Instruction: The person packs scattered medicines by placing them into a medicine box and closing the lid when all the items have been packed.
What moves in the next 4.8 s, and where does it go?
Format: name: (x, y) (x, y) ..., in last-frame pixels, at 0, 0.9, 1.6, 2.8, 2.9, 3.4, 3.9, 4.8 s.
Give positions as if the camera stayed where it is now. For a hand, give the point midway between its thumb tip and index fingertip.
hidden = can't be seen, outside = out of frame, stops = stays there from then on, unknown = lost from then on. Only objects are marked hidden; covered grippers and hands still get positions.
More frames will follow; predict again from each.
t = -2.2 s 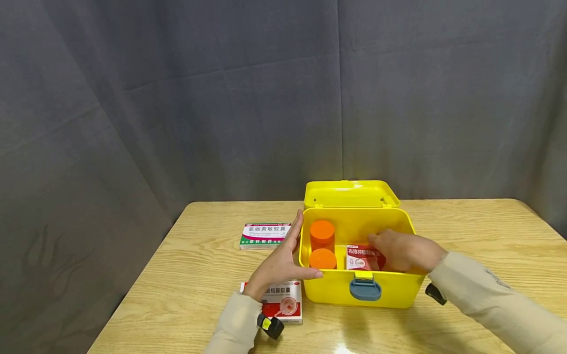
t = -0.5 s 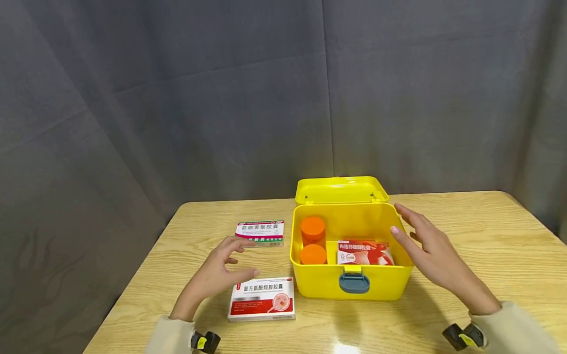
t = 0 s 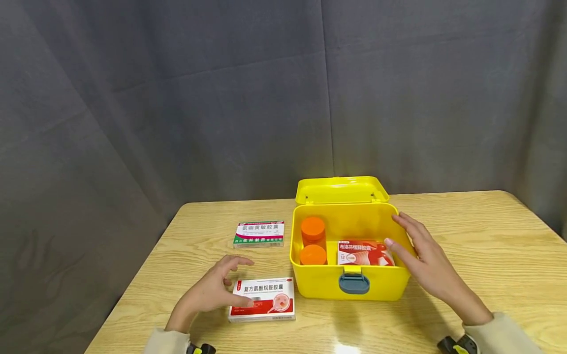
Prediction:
white and red medicine carton: (262, 299) (267, 299) (264, 297) (251, 274) (251, 272) (250, 262) (261, 255) (282, 243)
left hand: (256, 276) (260, 294) (255, 293) (241, 275) (241, 274) (241, 265) (247, 257) (267, 244)

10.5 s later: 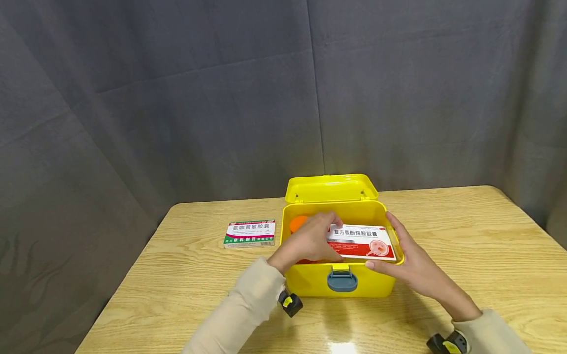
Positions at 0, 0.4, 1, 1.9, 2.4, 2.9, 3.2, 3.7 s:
left hand: (340, 240) (341, 242) (341, 245) (341, 247) (348, 241) (345, 228) (343, 226) (337, 221)

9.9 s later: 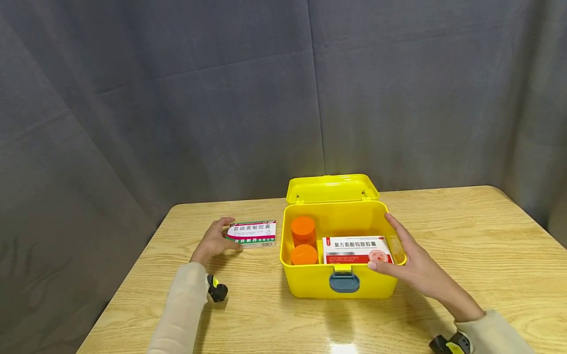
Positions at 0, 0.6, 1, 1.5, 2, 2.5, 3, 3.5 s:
white, magenta and green medicine carton: (251, 233) (251, 234) (252, 234) (249, 233) (247, 229) (242, 222) (241, 216) (244, 211)
left hand: (242, 230) (243, 233) (244, 234) (241, 232) (238, 229) (233, 225) (231, 220) (232, 217)

